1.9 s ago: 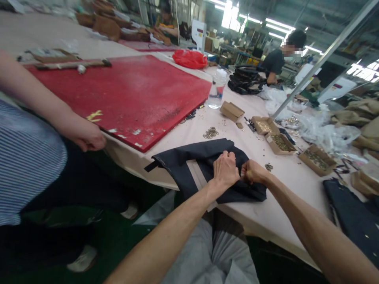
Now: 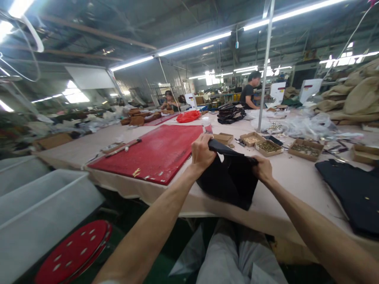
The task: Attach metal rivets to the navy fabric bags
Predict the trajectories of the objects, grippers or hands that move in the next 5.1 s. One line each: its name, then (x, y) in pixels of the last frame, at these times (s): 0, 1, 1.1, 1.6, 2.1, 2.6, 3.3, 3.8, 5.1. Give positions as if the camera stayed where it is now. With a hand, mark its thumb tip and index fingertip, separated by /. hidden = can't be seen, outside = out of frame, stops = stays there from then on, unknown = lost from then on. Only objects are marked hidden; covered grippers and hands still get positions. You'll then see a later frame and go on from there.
navy fabric bag with beige strap: (228, 175) (236, 178) (235, 177) (228, 175) (222, 173) (229, 170) (228, 171) (228, 172) (222, 170)
left hand: (210, 147)/(214, 139) (224, 173)/(226, 173) (232, 186)/(234, 186) (220, 182)/(220, 182) (218, 180)/(219, 176) (231, 192)/(235, 189) (237, 190)/(232, 188) (237, 192)/(230, 184) (230, 185)/(231, 183)
right hand: (252, 163)/(250, 159) (237, 194)/(234, 184) (236, 188)/(233, 179) (237, 201)/(233, 184) (242, 193)/(235, 184) (239, 192)/(238, 190) (241, 191)/(242, 193) (249, 183)/(252, 182) (260, 168)/(260, 170)

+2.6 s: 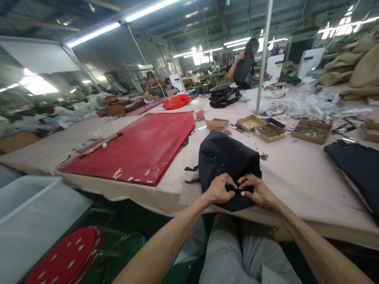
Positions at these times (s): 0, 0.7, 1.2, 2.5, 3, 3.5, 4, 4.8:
navy fabric bag with beige strap: (228, 166) (227, 167) (227, 168) (219, 167) (222, 167) (222, 166) (221, 166) (216, 165)
small metal rivet: hidden hidden hidden (260, 156) (257, 157) (235, 187) (234, 187) hidden
left hand: (233, 193)/(238, 189) (240, 189)/(233, 187) (239, 191)/(231, 182) (231, 183)/(231, 181) (233, 187)/(233, 184) (231, 187)/(233, 185) (230, 186)/(232, 184) (227, 178)/(228, 177)
right hand: (243, 193)/(241, 191) (245, 190)/(246, 193) (254, 180)/(258, 178) (264, 159)/(264, 161) (260, 161)/(261, 162) (240, 189)/(237, 188) (238, 189)/(237, 190) (236, 183)/(238, 176)

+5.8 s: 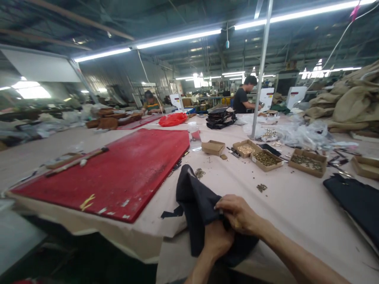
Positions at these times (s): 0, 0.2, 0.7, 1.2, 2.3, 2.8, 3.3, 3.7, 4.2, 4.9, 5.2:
navy fabric bag with beige strap: (210, 217) (210, 217) (212, 217) (213, 216) (220, 221) (220, 218) stops
small metal buckle: hidden hidden (203, 175) (214, 163) (234, 230) (234, 225) (235, 227) (237, 229) hidden hidden hidden
left hand: (229, 227)/(229, 223) (231, 226)/(230, 221) (228, 230)/(223, 215) (230, 229)/(230, 221) (238, 233)/(235, 229) (234, 233)/(234, 226) (237, 227)/(235, 229) (238, 231)/(236, 229) (243, 230)/(235, 222) (245, 235)/(234, 216) (241, 231)/(231, 215)
right hand: (226, 209)/(216, 208) (225, 212)/(215, 213) (205, 176)/(204, 174) (215, 171)/(216, 169) (241, 235)/(239, 230) (241, 230)/(238, 229) (242, 230)/(240, 227) (243, 233)/(240, 227) (244, 231)/(240, 227) (245, 233)/(240, 230) (245, 231)/(240, 225)

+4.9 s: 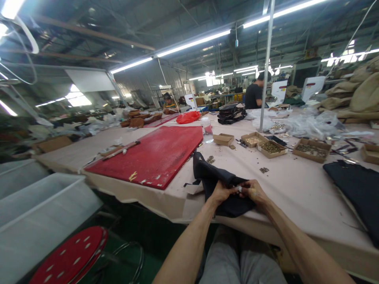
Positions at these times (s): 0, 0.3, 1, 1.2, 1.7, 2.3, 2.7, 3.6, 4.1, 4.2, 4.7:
navy fabric bag with beige strap: (224, 182) (224, 182) (222, 185) (222, 184) (221, 184) (222, 185) (221, 184) (227, 174) stops
left hand: (240, 190)/(233, 181) (238, 190)/(232, 182) (232, 187)/(226, 183) (231, 185)/(224, 182) (227, 188)/(224, 184) (229, 189)/(225, 186) (235, 192)/(231, 189) (237, 192)/(236, 194) (237, 198)/(237, 196) stops
right hand: (240, 190)/(237, 190) (241, 190)/(238, 188) (239, 199)/(235, 194) (238, 197)/(235, 195) (239, 194)/(236, 193) (239, 195)/(234, 193) (240, 195)/(235, 194) (240, 194)/(237, 194) (246, 199)/(244, 196) stops

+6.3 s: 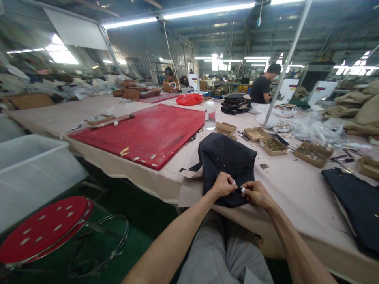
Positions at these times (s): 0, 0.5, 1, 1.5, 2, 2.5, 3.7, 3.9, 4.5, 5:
left hand: (237, 187)/(235, 187) (235, 188)/(234, 188) (236, 186)/(235, 187) (236, 188)/(236, 188) (236, 186)/(233, 181) (229, 181)/(226, 178) (227, 185)/(225, 182) (227, 186)/(225, 182) (227, 185)/(226, 181) (228, 184)/(227, 180)
right hand: (244, 191)/(241, 191) (240, 189)/(238, 190) (237, 188)/(235, 186) (237, 186)/(240, 187) (236, 184)/(236, 183) (233, 186)/(232, 183) (234, 185)/(233, 185) (232, 185)/(232, 185) (233, 184)/(233, 184) (234, 184)/(234, 182)

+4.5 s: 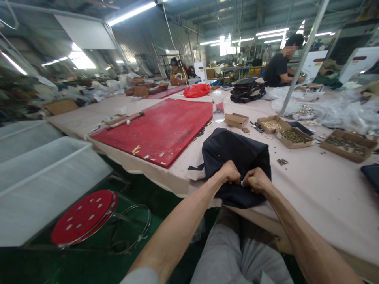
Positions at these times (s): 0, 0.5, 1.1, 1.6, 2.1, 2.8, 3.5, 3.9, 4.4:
navy fabric bag with beige strap: (236, 164) (236, 162) (231, 163) (232, 165) (231, 165) (232, 165) (233, 164) (231, 163) (230, 168)
small metal rivet: hidden hidden (282, 163) (285, 170) (243, 181) (235, 182) hidden hidden hidden
left hand: (238, 185)/(237, 181) (239, 184)/(238, 179) (237, 182)/(236, 178) (236, 185)/(235, 182) (235, 186)/(234, 182) (232, 183)/(232, 183) (232, 180)/(233, 179) (224, 181)/(219, 174) (222, 193)/(214, 188)
right hand: (244, 184)/(244, 184) (246, 185)/(246, 183) (284, 166)/(285, 166) (287, 171)/(289, 174) (250, 184)/(247, 182) (240, 184)/(238, 184) (240, 181)/(240, 179) (238, 182)/(239, 177) (264, 161)/(270, 144)

